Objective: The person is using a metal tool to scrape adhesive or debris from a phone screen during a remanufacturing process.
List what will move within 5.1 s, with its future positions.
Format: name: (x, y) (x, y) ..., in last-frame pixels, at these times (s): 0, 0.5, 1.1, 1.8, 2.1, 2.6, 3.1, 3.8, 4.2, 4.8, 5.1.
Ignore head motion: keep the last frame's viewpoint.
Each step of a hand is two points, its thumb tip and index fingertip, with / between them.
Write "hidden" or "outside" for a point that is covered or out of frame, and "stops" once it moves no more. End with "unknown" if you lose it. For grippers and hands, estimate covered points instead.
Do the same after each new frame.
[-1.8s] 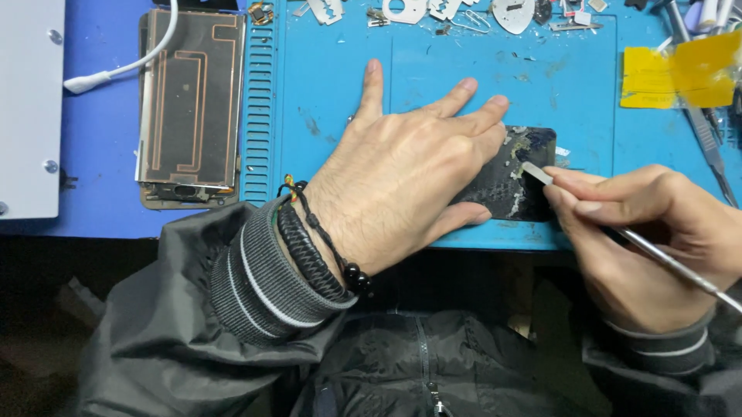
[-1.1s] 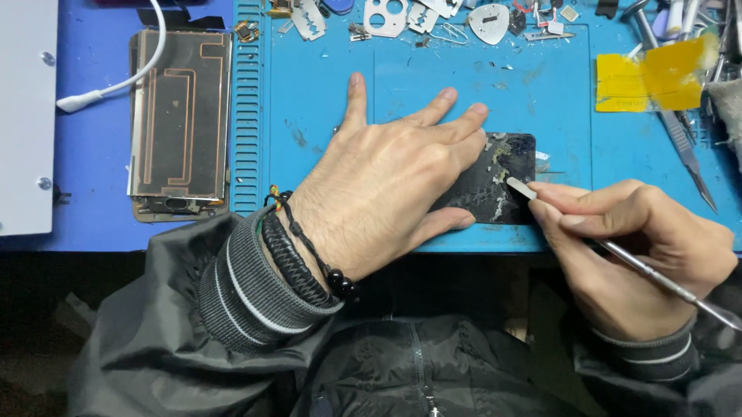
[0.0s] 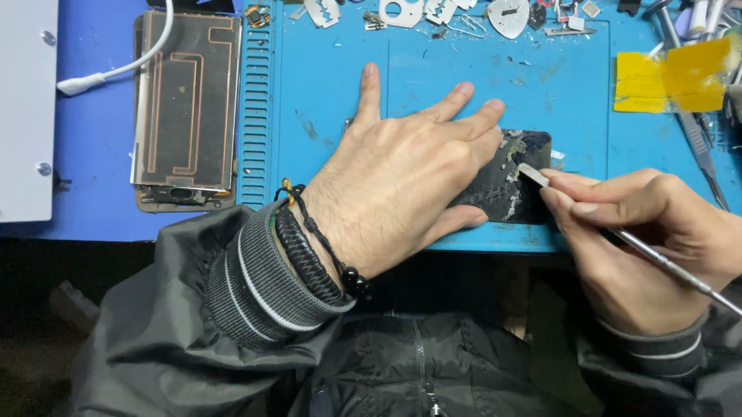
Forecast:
metal scraper tool with flat blade: (624, 235) (623, 234) (662, 237) (676, 198) (678, 197) (677, 197) (675, 192) (661, 187) (666, 187) (651, 191) (647, 193)
left hand: (477, 217)/(492, 124) (476, 218)/(491, 126) (478, 216)/(493, 125) (467, 221)/(486, 136) (464, 219)/(483, 139) (464, 224)/(479, 145) (463, 222)/(477, 143) stops
right hand: (552, 199)/(606, 236) (551, 199)/(602, 234) (579, 203)/(624, 221) (621, 184)/(586, 174) (593, 199)/(579, 195) (600, 212)/(572, 201) (604, 205)/(569, 198) (594, 198)/(571, 191) (601, 200)/(572, 190) (575, 195)/(607, 196) (575, 198)/(609, 195)

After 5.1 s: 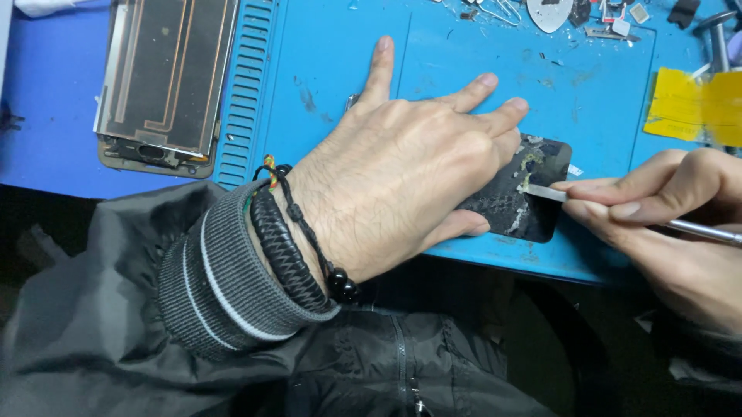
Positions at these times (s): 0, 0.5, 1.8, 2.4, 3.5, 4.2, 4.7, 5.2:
metal scraper tool with flat blade: (677, 224) (679, 226) (672, 224) (675, 227) (674, 222) (662, 219) (663, 219) (674, 226)
right hand: (594, 216)/(633, 219) (596, 216)/(632, 221) (585, 210)/(632, 223) (593, 211)/(605, 216) (585, 211)/(633, 217) (579, 208)/(622, 215) (580, 211)/(622, 214) (582, 214)/(628, 217)

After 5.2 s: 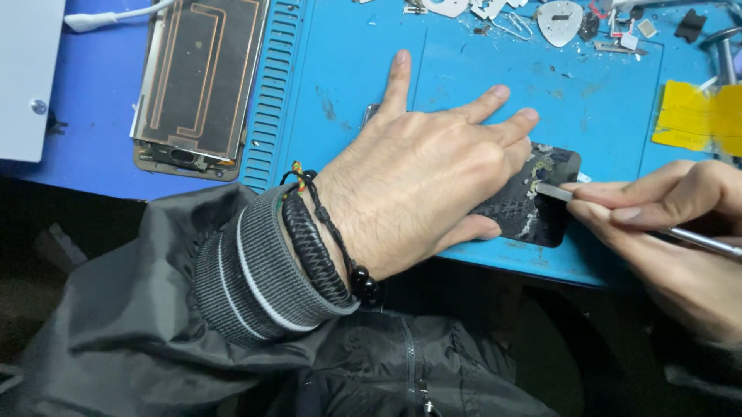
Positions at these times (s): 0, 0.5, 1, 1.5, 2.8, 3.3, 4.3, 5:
metal scraper tool with flat blade: (677, 233) (674, 232) (669, 231) (665, 229) (667, 224) (673, 232) (662, 233) (660, 224)

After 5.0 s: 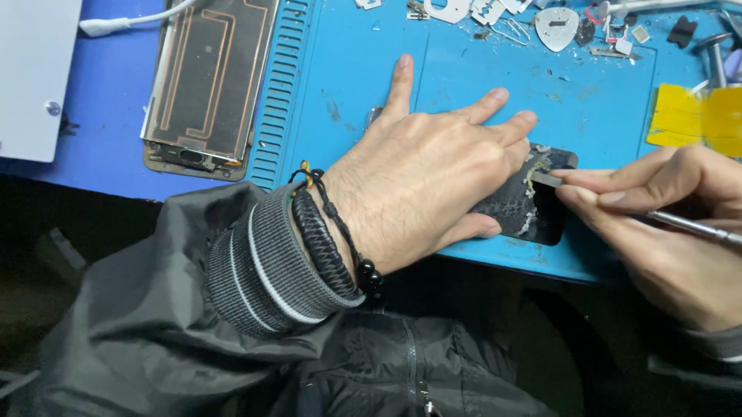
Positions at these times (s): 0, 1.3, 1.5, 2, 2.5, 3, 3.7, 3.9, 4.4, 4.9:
metal scraper tool with flat blade: (659, 215) (663, 211) (661, 218) (697, 226) (660, 229) (673, 254) (655, 248) (659, 248) stops
left hand: (479, 228)/(510, 150) (482, 225)/(514, 141) (481, 226)/(513, 142) (484, 229)/(517, 140) (489, 229)/(520, 141) (500, 230)/(528, 141) (495, 233)/(522, 150) stops
right hand: (576, 208)/(623, 217) (575, 201)/(630, 209) (576, 207)/(628, 220) (611, 192)/(617, 192) (575, 209)/(632, 222) (597, 231)/(585, 226) (588, 232)/(578, 220) (591, 222)/(590, 222) stops

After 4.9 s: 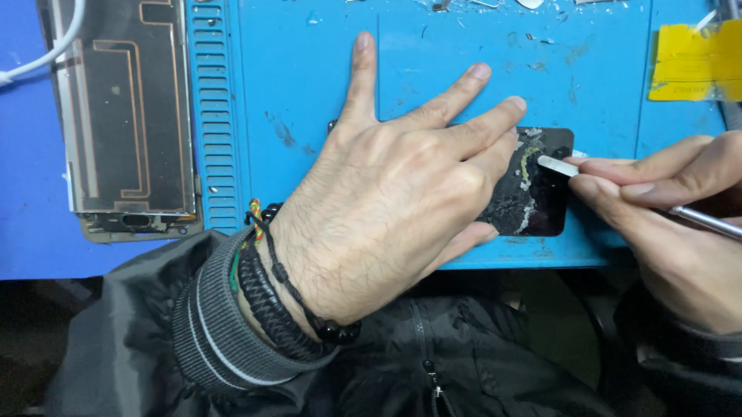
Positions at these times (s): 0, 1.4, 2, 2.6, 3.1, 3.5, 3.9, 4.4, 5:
metal scraper tool with flat blade: (682, 212) (677, 199) (674, 197) (670, 194) (674, 188) (684, 194) (675, 190) (678, 198) (668, 187)
right hand: (592, 185)/(598, 187) (586, 171)/(611, 182) (585, 170)/(603, 169) (581, 173)/(630, 176) (578, 165)/(609, 169) (587, 163)/(615, 179) (584, 165)/(606, 165) (583, 169)/(637, 176) (573, 163)/(635, 175)

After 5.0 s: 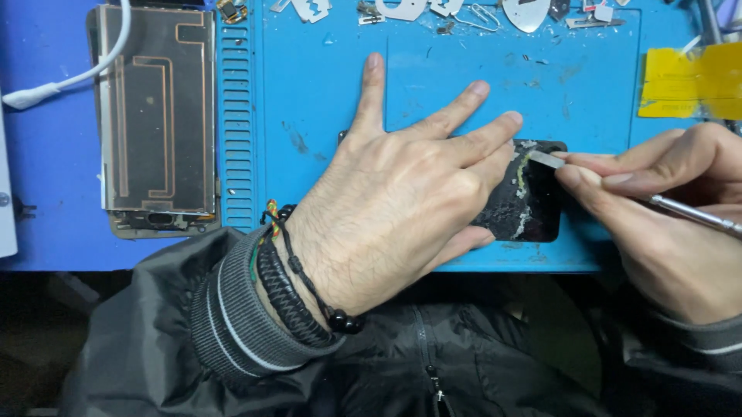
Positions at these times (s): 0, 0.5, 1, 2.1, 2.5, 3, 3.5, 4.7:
metal scraper tool with flat blade: (662, 202) (668, 206) (674, 208) (715, 212) (696, 188) (690, 190) (693, 198) (691, 192)
left hand: (483, 235)/(501, 142) (485, 236)/(505, 141) (487, 235)/(505, 141) (496, 243)/(529, 135) (497, 243)/(523, 137) (492, 240)/(520, 141) (487, 241)/(515, 145) (487, 241)/(513, 141)
right hand: (572, 178)/(630, 190) (580, 176)/(641, 194) (581, 180)/(642, 195) (665, 202)/(689, 186) (613, 178)/(662, 169) (604, 170)/(616, 178) (602, 181)/(636, 180) (601, 172)/(631, 185)

